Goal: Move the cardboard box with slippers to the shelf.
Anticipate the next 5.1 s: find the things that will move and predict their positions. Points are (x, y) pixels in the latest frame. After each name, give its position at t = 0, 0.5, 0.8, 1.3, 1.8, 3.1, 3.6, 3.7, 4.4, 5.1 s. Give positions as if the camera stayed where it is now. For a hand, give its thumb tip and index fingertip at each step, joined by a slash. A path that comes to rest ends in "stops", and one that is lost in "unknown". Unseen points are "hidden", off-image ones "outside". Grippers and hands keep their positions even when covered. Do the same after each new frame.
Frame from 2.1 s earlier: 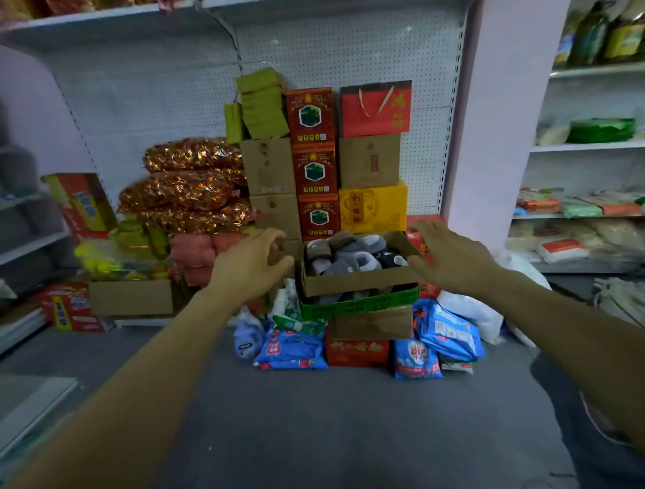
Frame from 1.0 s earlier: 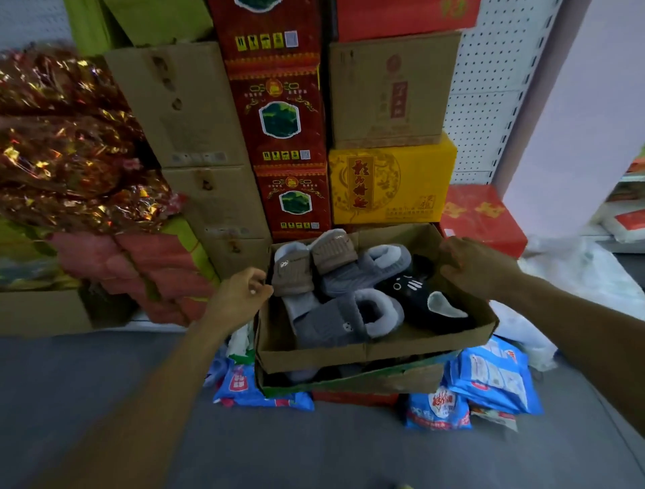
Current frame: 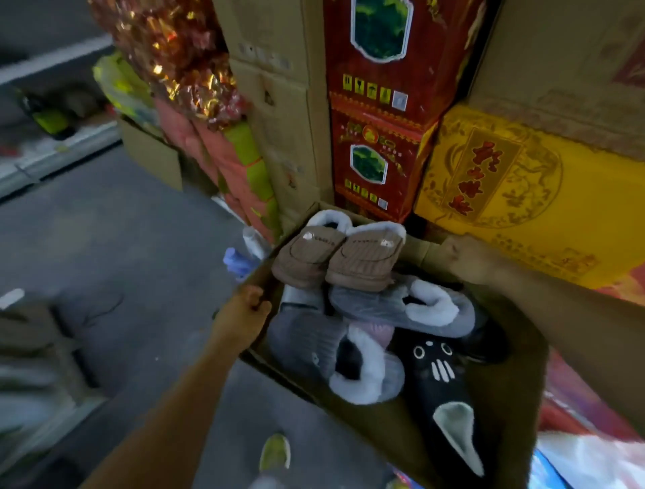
shallow brown cardboard box of plush slippers: (393, 338) (397, 342) (399, 345) (399, 346) (303, 388) outside hidden hidden hidden hidden

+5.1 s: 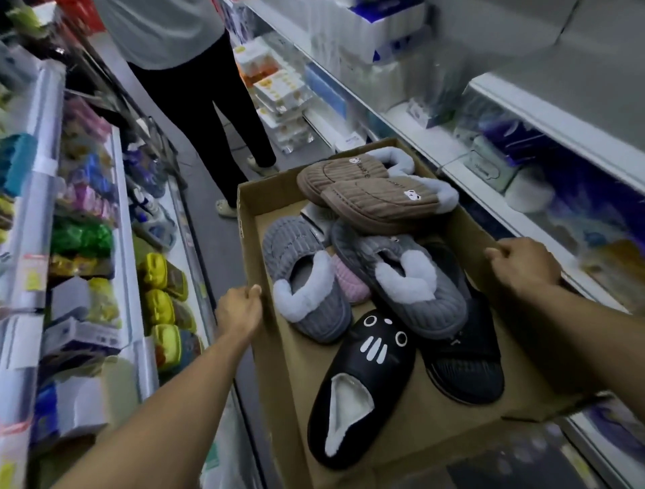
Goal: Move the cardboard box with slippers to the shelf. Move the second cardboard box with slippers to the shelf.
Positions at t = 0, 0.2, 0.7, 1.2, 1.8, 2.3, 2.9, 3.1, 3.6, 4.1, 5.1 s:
shallow brown cardboard box of plush slippers: (388, 313) (377, 264) (379, 222) (386, 210) (381, 203) stops
left hand: (253, 284)/(255, 308) (264, 242)/(267, 260) (303, 211)/(304, 224) (323, 207)/(325, 214) (339, 203)/(335, 210) (395, 173)/(397, 163) unknown
right hand: (490, 252)/(497, 266) (463, 210)/(467, 222) (440, 182)/(445, 190) (449, 176)/(451, 181) (448, 199)/(457, 196) (509, 210)/(527, 197) unknown

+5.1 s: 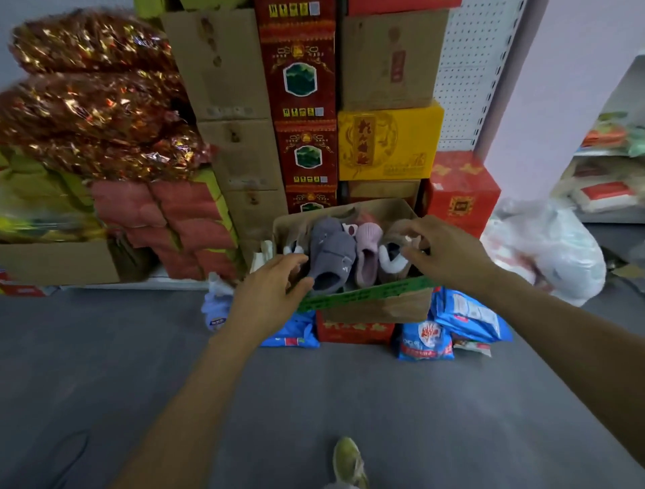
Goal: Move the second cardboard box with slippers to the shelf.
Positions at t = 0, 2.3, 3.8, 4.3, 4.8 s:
green-sided cardboard box of slippers: (353, 254) (369, 259) hidden hidden hidden
left hand: (310, 278)/(307, 257) (361, 320)/(369, 320) unknown
right hand: (402, 246)/(396, 231) (359, 213)/(359, 216) unknown

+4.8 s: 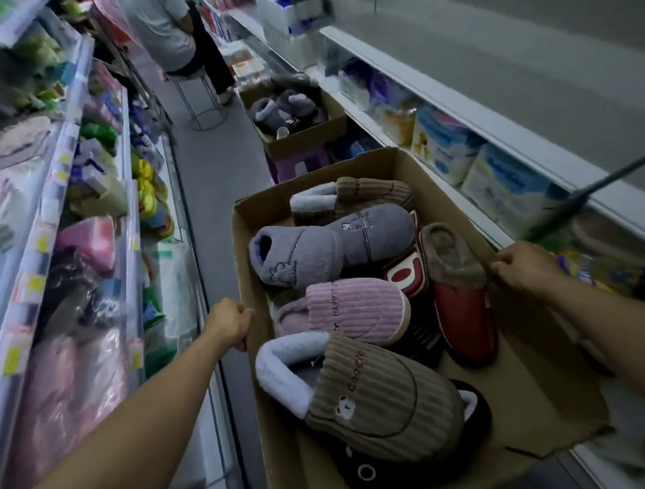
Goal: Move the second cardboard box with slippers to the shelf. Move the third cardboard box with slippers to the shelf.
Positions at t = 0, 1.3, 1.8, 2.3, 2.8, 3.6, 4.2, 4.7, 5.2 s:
green-sided cardboard box of slippers: (388, 328) (341, 225) stops
left hand: (245, 313)/(246, 333) (287, 222)/(287, 228) (297, 220)/(296, 225) (314, 163)/(317, 166) (332, 80)/(335, 80) outside unknown
right hand: (494, 266)/(500, 277) (380, 190)/(382, 194) (374, 195)/(379, 197) (374, 165)/(378, 170) (403, 83)/(408, 79) outside unknown

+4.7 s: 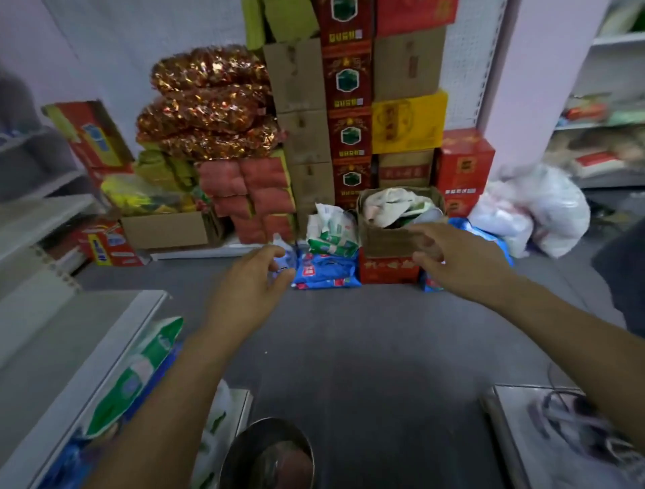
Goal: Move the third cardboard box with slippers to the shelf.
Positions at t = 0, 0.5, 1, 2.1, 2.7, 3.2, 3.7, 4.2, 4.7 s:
worn cardboard box of slides: (400, 222) (400, 222) (400, 222) (404, 217) (411, 219) (402, 218) (365, 270) (327, 362) (257, 437)
left hand: (292, 268)/(286, 250) (381, 182)/(376, 179) (384, 169)/(380, 170) (398, 232)/(400, 237) unknown
right hand: (413, 254)/(410, 231) (450, 170)/(448, 163) (427, 148)/(424, 148) (418, 199)/(417, 202) (407, 188)/(407, 190) (383, 189)/(384, 191) (332, 235)/(333, 238) (262, 339)/(262, 340) (190, 426)/(196, 422)

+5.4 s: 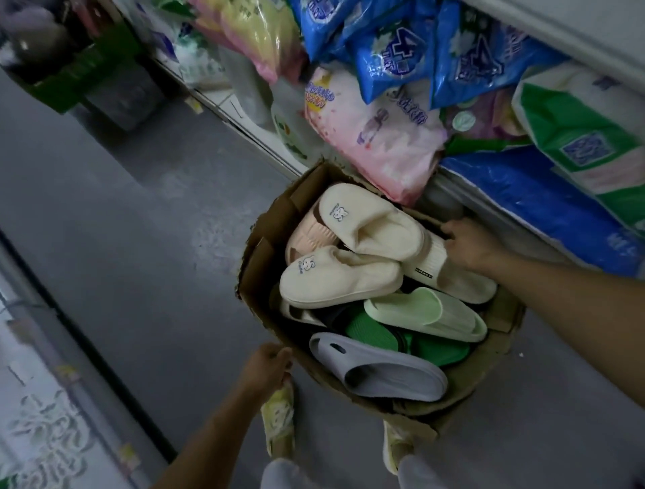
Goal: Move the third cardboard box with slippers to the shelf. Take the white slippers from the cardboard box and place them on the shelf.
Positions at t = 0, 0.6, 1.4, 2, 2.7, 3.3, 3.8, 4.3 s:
white ribbed slide slipper: (451, 272) (451, 272) (451, 272) (445, 271) (442, 310) (418, 303) (386, 289) (390, 289)
white plush bunny slipper: (339, 278) (339, 278) (339, 278) (331, 281) (342, 215) (347, 265) stops
white plush bunny slipper: (371, 222) (371, 222) (371, 222) (371, 222) (395, 205) (370, 220) stops
left hand: (287, 349)/(292, 363) (288, 322)/(295, 332) (358, 287)/(366, 292) (334, 297)/(339, 283) (326, 211)/(338, 205) (304, 296)/(315, 288) (284, 299)/(295, 298) (291, 305)/(299, 298)
right hand: (448, 241)/(444, 230) (438, 350)/(430, 339) (455, 291)/(458, 281) (444, 262)/(446, 274) (457, 288)/(456, 313) (419, 292)/(429, 314) (367, 296)/(382, 310) (373, 291)/(380, 303)

